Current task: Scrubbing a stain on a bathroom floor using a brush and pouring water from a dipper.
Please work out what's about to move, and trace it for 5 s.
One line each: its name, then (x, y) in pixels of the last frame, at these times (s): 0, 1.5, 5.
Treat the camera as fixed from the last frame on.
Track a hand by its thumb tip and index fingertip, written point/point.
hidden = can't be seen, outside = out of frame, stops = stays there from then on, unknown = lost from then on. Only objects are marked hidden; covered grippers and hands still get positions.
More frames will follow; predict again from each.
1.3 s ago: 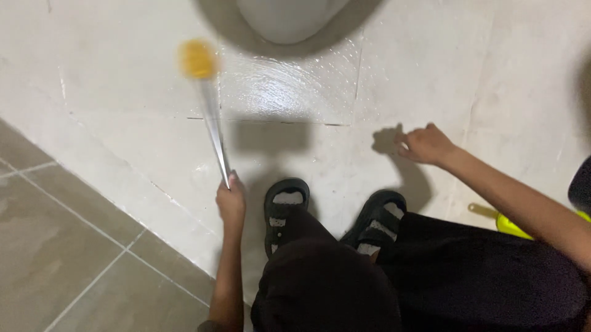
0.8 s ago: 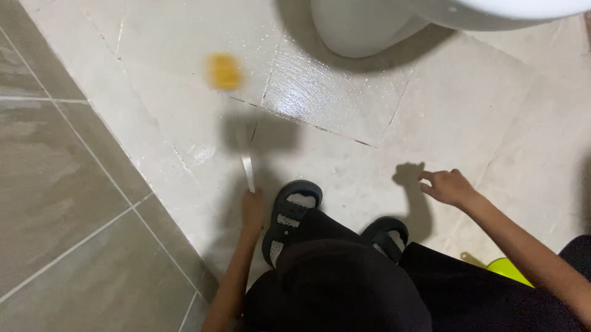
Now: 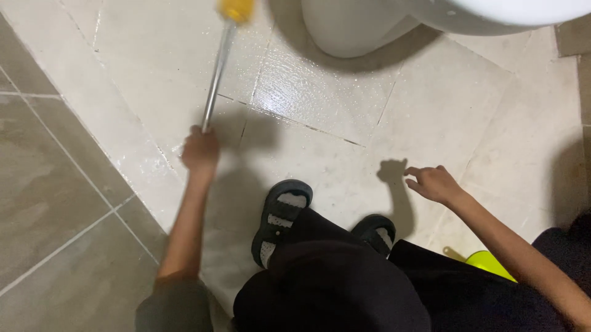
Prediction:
yellow scrub brush with metal handle: (219, 70) (219, 121) (398, 169)
left hand: (220, 131)/(209, 137) (226, 185)/(222, 190) unknown
right hand: (408, 182)/(406, 173) (404, 182)/(403, 172) (400, 223)/(400, 222)

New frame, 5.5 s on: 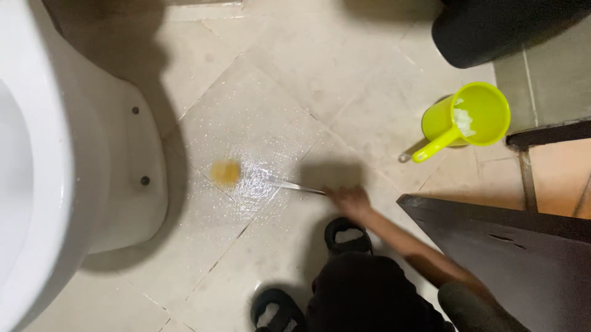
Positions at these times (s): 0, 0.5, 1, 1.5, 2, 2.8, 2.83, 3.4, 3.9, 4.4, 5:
yellow scrub brush with metal handle: (277, 183) (267, 157) (244, 83) (262, 95) (257, 142) (265, 149) (273, 140) (265, 178) (267, 207) (267, 233) (271, 119)
right hand: (333, 192)/(329, 180) (323, 148)/(320, 139) (291, 119)/(291, 100) (287, 140)/(287, 127) (297, 171)/(299, 161) (306, 181)/(310, 180) (306, 182)/(307, 179) (308, 201)/(312, 196) (316, 209)/(320, 201) (309, 217)/(314, 203) (298, 159)/(308, 158)

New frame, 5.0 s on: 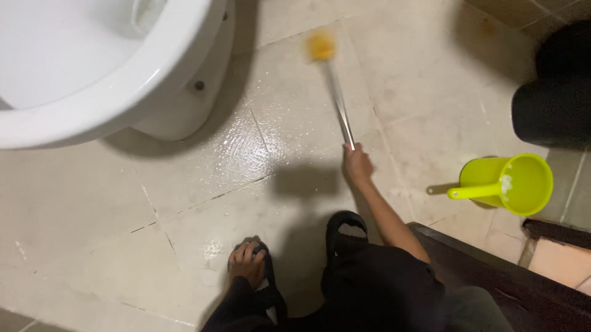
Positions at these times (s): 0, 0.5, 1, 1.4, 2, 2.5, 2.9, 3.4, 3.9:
yellow scrub brush with metal handle: (338, 98) (323, 91) (301, 100) (315, 104) (341, 98) (354, 75) (346, 126) (285, 158) (210, 266)
left hand: (263, 262)/(263, 251) (262, 263)/(264, 251) (265, 265)/(266, 253) (265, 263)/(266, 251) (263, 260)/(264, 253) (262, 263)/(263, 253) (268, 254)/(267, 252) (284, 246)/(285, 240) (272, 230)/(278, 218)
right hand: (343, 146)/(351, 150) (332, 135)/(338, 141) (336, 150)/(338, 128) (344, 134)/(331, 135) (361, 117)/(352, 125) (370, 101)/(356, 105) (380, 144)/(369, 148) (344, 171)/(338, 180) (264, 240)/(255, 240)

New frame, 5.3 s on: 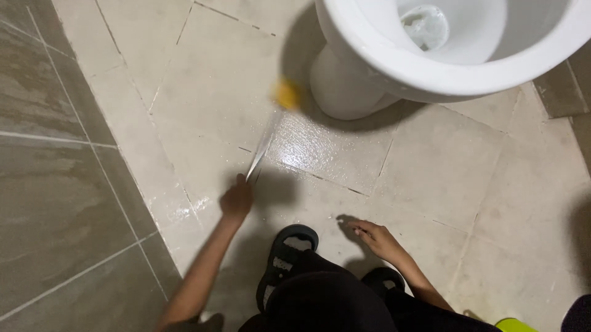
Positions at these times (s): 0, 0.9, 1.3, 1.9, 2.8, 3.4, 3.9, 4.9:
yellow scrub brush with metal handle: (265, 140) (242, 152) (234, 154) (254, 185) (271, 181) (337, 185) (391, 194) (498, 224)
left hand: (243, 177)/(237, 179) (236, 202)/(230, 198) (236, 206)/(229, 205) (236, 224)/(228, 219) (249, 212)/(244, 209) (305, 218)/(296, 212) (363, 213)/(365, 214) (309, 235)/(320, 223)
right hand: (354, 232)/(349, 226) (355, 233)/(350, 224) (357, 232)/(351, 224) (356, 235)/(352, 227) (357, 237)/(354, 227) (357, 236)/(352, 227) (360, 234)/(350, 211) (512, 213)/(497, 216)

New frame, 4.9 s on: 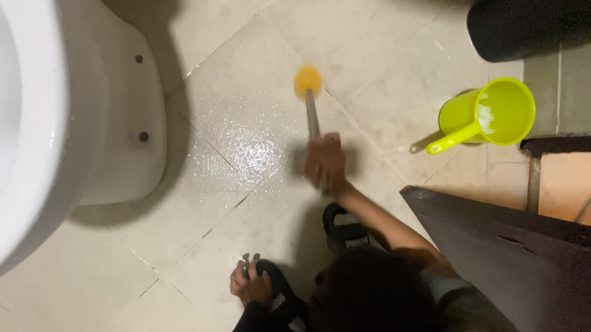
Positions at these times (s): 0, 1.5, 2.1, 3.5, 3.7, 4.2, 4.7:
yellow scrub brush with metal handle: (314, 126) (351, 92) (370, 84) (366, 84) (369, 78) (337, 60) (330, 89)
left hand: (264, 270)/(255, 258) (258, 276)/(250, 264) (246, 253)/(239, 244) (261, 247)/(254, 240) (261, 246)/(254, 238) (263, 246)/(257, 241) (267, 246)/(261, 237)
right hand: (305, 111)/(309, 118) (353, 107)/(349, 118) (379, 101)/(370, 110) (385, 89)/(377, 98) (387, 85)/(375, 91) (358, 76)/(347, 86) (338, 96)/(332, 107)

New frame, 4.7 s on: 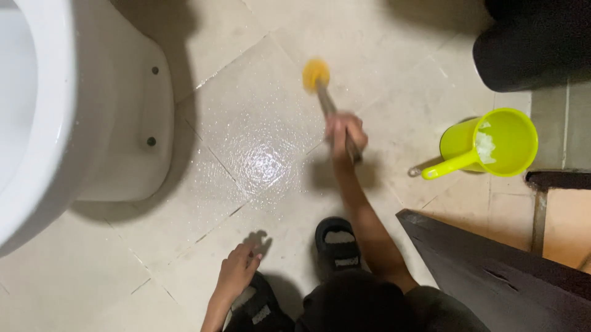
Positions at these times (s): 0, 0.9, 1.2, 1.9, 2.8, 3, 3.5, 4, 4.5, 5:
yellow scrub brush with metal handle: (330, 109) (285, 97) (274, 152) (224, 164) (262, 218) (216, 202) (223, 241) (186, 263) (129, 254) (108, 291)
lime green plastic dipper: (489, 145) (489, 145) (489, 145) (488, 143) (390, 91) (354, 77) (286, 107) (278, 132) (276, 130) (228, 138)
left hand: (259, 258)/(255, 248) (257, 253)/(254, 236) (247, 225)/(252, 221) (229, 223)/(230, 220) (235, 264)/(232, 255) (228, 257)/(226, 255) (223, 307)/(215, 304) (204, 316)/(204, 314) (154, 298)/(158, 300) (152, 321)/(154, 327)
right hand: (338, 117)/(332, 126) (299, 135)/(295, 138) (271, 188)/(280, 166) (400, 175)/(418, 163) (410, 148)/(408, 158) (372, 157)/(369, 167) (321, 180)/(324, 186) (306, 190)/(310, 198) (302, 200)/(296, 201) (265, 202)/(268, 204)

